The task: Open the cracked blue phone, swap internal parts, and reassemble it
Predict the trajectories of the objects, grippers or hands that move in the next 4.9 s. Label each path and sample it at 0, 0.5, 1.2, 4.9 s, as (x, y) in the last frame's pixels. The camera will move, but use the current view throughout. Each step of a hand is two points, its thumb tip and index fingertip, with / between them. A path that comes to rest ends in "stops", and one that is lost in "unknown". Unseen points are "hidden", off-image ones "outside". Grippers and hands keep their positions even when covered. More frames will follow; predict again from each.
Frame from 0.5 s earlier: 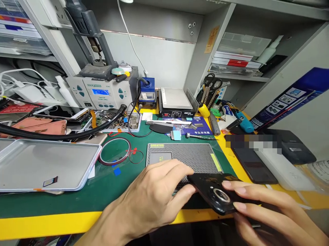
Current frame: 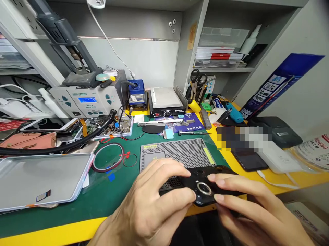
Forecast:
dark phone with camera ring: (203, 183) (204, 182) (205, 172) hidden
left hand: (181, 195)/(195, 197) (179, 198)/(201, 203) (172, 176)/(180, 175) unknown
right hand: (226, 201)/(217, 200) (225, 199)/(216, 200) (244, 176)/(238, 171) outside

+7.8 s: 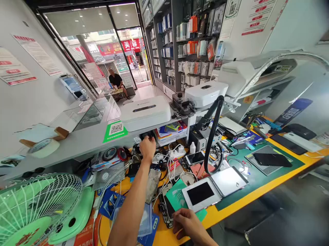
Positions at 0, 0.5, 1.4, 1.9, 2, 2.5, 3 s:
left hand: (155, 139)/(151, 137) (156, 138)/(152, 136) (158, 131)/(154, 129) (160, 137)/(156, 135) (160, 138)/(156, 137) (132, 222)/(133, 209) unknown
right hand: (170, 212)/(170, 217) (183, 212)/(182, 214) (176, 224)/(176, 227) (185, 212)/(184, 212) (182, 214)/(182, 214) (147, 210)/(147, 198) (145, 210)/(143, 199)

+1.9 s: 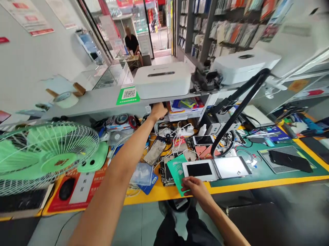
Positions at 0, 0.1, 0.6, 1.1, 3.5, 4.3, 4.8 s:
clear plastic parts bag: (142, 174) (142, 174) (145, 174) (145, 173) (144, 171) (137, 178) (137, 175)
left hand: (171, 112)/(168, 110) (171, 113)/(168, 112) (135, 176)/(137, 167) unknown
right hand: (181, 180)/(180, 181) (178, 182)/(178, 182) (149, 171)/(149, 163) (147, 170)/(146, 162) (142, 176)/(145, 174) (136, 185)/(139, 183) (140, 163)/(142, 164)

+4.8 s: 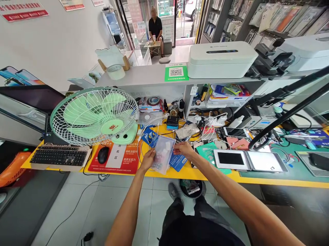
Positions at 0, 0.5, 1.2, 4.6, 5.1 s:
clear plastic parts bag: (163, 154) (170, 150) (171, 150) (170, 147) (163, 149)
small blue dispensing needle tip: hidden hidden hidden (191, 153) (226, 160)
left hand: (158, 150)/(157, 147) (165, 154)/(164, 148) (166, 152)/(166, 148) (169, 152)/(167, 147) (197, 157)/(194, 153)
right hand: (173, 142)/(173, 143) (176, 149)/(175, 150) unknown

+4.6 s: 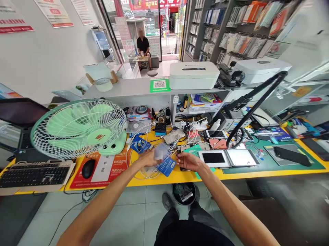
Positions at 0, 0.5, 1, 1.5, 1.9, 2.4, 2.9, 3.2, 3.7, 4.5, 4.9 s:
clear plastic parts bag: (159, 153) (154, 157) stops
small blue dispensing needle tip: (177, 156) (206, 158) (275, 161) outside (317, 147) (300, 152) (313, 152) outside outside outside outside
left hand: (157, 158)/(156, 152) (182, 158)/(180, 155) (286, 158)/(274, 164) outside (326, 145)/(307, 147) (306, 150)/(292, 152) (317, 148)/(303, 151) outside/(328, 134) outside outside outside
right hand: (175, 152)/(173, 154) (211, 157)/(204, 158) (272, 157)/(263, 160) (324, 174)/(313, 179) (322, 159)/(315, 160) (322, 152)/(318, 152) (326, 126)/(325, 126) outside outside outside outside

